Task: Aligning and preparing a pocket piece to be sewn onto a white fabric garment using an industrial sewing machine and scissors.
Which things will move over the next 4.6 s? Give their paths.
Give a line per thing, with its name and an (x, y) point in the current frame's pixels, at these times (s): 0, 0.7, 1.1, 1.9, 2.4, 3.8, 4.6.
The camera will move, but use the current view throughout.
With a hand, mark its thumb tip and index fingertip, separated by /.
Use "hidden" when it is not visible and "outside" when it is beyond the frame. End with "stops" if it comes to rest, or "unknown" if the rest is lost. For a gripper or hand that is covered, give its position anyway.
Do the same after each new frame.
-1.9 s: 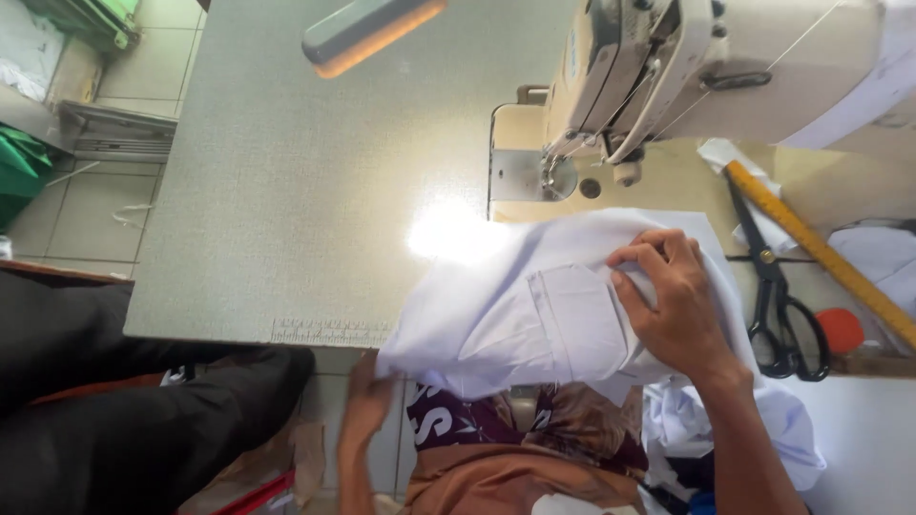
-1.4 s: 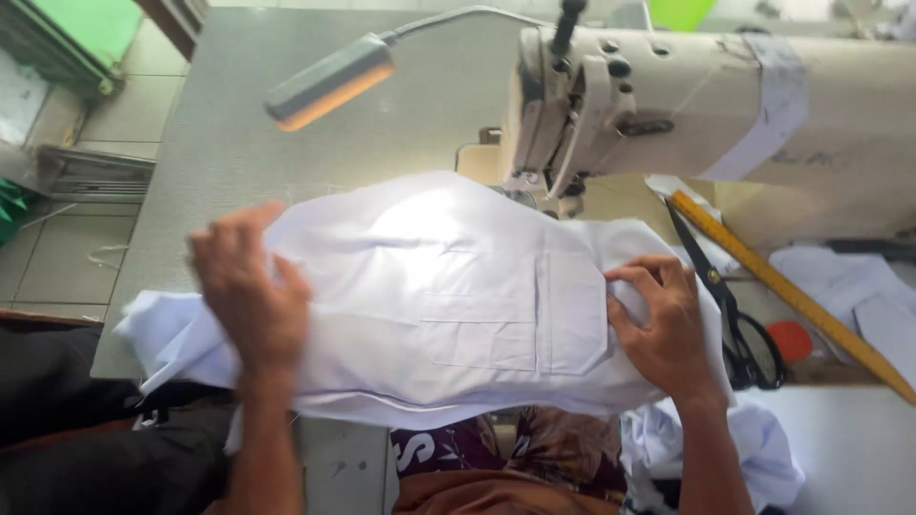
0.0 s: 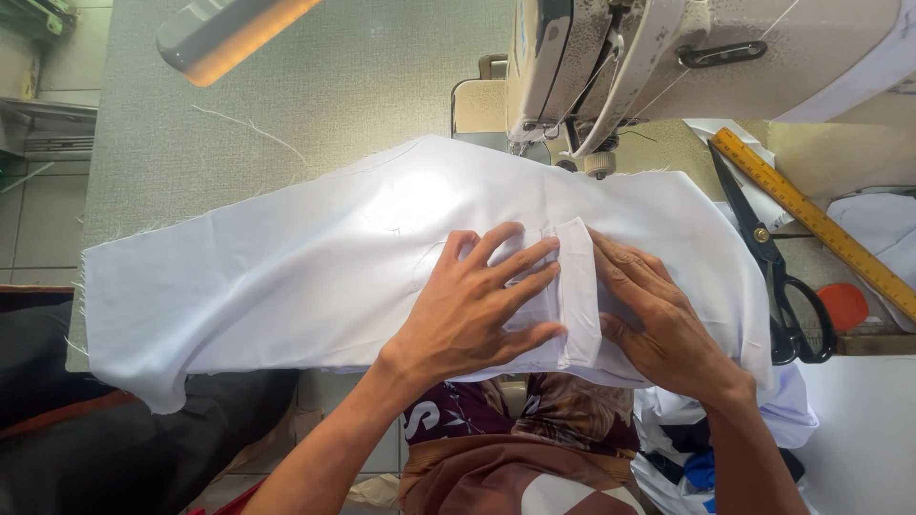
left hand: (560, 323)/(559, 269) (521, 270)/(540, 228) (561, 324)/(563, 257) (559, 338)/(552, 256) (543, 358)/(549, 256) (568, 245)/(630, 230) (582, 248)/(601, 250)
right hand: (592, 314)/(578, 243) (553, 337)/(555, 251) (555, 339)/(557, 256) (560, 339)/(557, 257) (566, 348)/(562, 254) (582, 327)/(606, 320) (573, 329)/(606, 319)

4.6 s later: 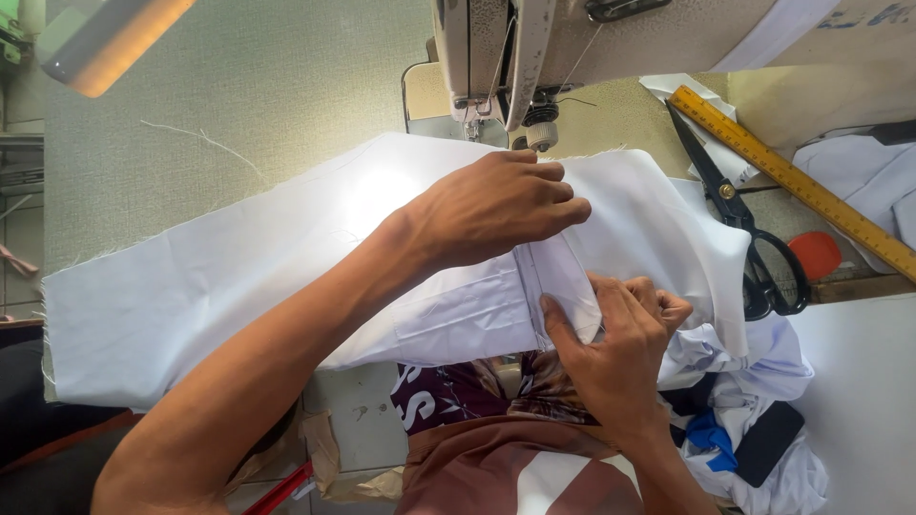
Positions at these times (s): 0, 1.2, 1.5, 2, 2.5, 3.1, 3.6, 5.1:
left hand: (546, 218)/(564, 218) (530, 237)/(506, 249) (510, 239)/(537, 221) (408, 263)/(368, 182) (402, 251)/(367, 167) (401, 250)/(366, 168) (401, 251)/(366, 168) (504, 279)/(500, 224)
right hand: (545, 301)/(577, 287) (537, 294)/(530, 248) (541, 313)/(527, 247) (571, 283)/(540, 227) (560, 306)/(531, 251) (556, 318)/(546, 216) (537, 324)/(518, 230) (550, 297)/(559, 221)

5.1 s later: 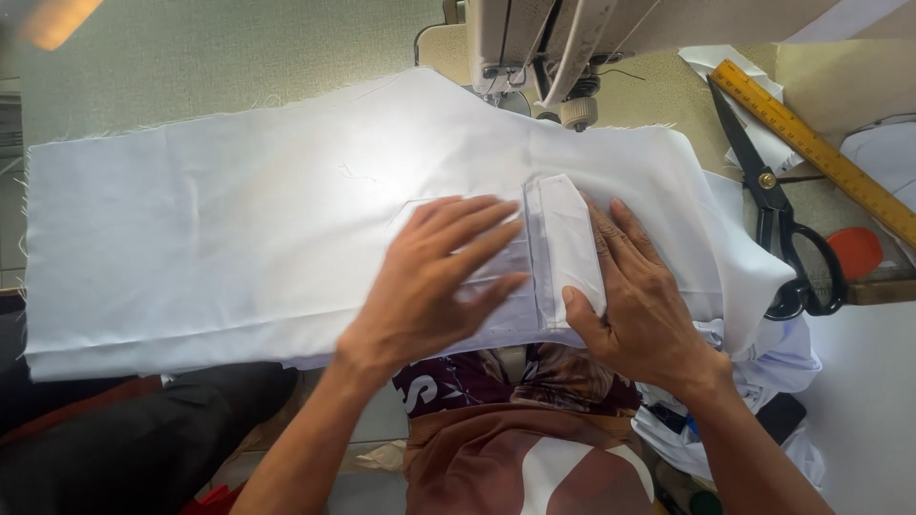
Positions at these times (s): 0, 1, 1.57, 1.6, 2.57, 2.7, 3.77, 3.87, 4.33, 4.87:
left hand: (521, 273)/(518, 213) (558, 306)/(542, 219) (545, 293)/(520, 252) (546, 292)/(522, 250) (526, 293)/(535, 287) (540, 368)/(550, 364) unknown
right hand: (567, 292)/(581, 210) (592, 294)/(564, 213) (557, 310)/(543, 223) (557, 309)/(543, 223) (581, 282)/(576, 237) (586, 273)/(577, 240) (587, 282)/(580, 244) (578, 292)/(575, 240) (572, 299)/(552, 230) (540, 300)/(526, 222)

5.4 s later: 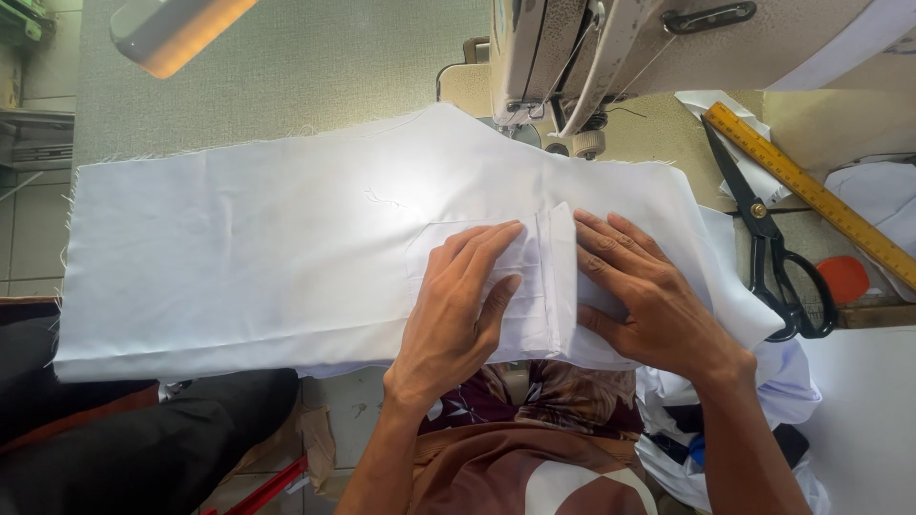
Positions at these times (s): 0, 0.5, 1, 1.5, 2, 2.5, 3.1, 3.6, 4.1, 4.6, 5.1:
white garment panel with flap pocket: (405, 252) (407, 255) (409, 250) (407, 251) (404, 251) (408, 250) (416, 254) (422, 251) (426, 253) (440, 252) (437, 251)
left hand: (516, 277)/(521, 231) (547, 262)/(549, 241) (562, 243)/(636, 225) (609, 224)/(577, 261) (607, 261)/(556, 268) (554, 259)/(534, 260) (543, 262)/(539, 261) (542, 274)/(542, 260) (525, 269)/(576, 235) (569, 287)/(599, 255) (567, 282)/(590, 264)
right hand: (568, 311)/(557, 236) (628, 309)/(612, 274) (565, 317)/(607, 322) (568, 321)/(600, 340) (567, 322)/(587, 321) (566, 321)/(574, 308) (546, 350)/(565, 304) (555, 330)/(558, 282) (574, 318)/(575, 271) (600, 312)/(592, 258) (603, 310)/(587, 269)

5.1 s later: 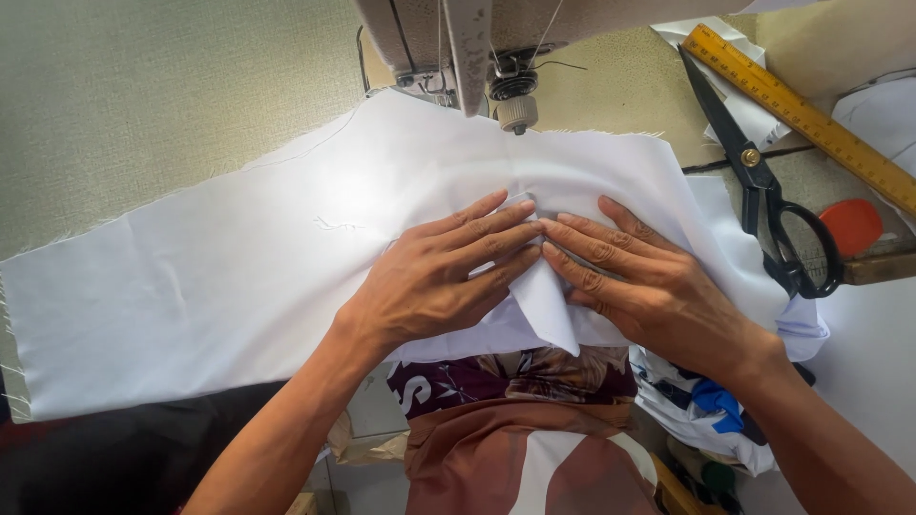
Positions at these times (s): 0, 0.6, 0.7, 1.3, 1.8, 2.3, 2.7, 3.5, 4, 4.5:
white garment panel with flap pocket: (372, 250) (374, 249) (376, 247) (383, 250) (387, 251) (369, 235) (366, 246) (334, 253) (300, 243) (316, 252)
left hand: (524, 268)/(546, 249) (506, 286)/(533, 251) (508, 325)/(533, 257) (577, 318)/(552, 243) (553, 316)/(534, 234) (527, 317)/(527, 229) (532, 329)/(526, 243) (298, 255)/(227, 181) (283, 197)/(217, 116) (481, 349)/(473, 251)
right hand: (571, 292)/(545, 252) (557, 312)/(542, 242) (558, 313)/(544, 242) (563, 305)/(545, 242) (560, 309)/(546, 237) (531, 313)/(528, 242) (527, 328)/(528, 227) (539, 325)/(526, 238) (484, 324)/(476, 250) (516, 324)/(521, 231)

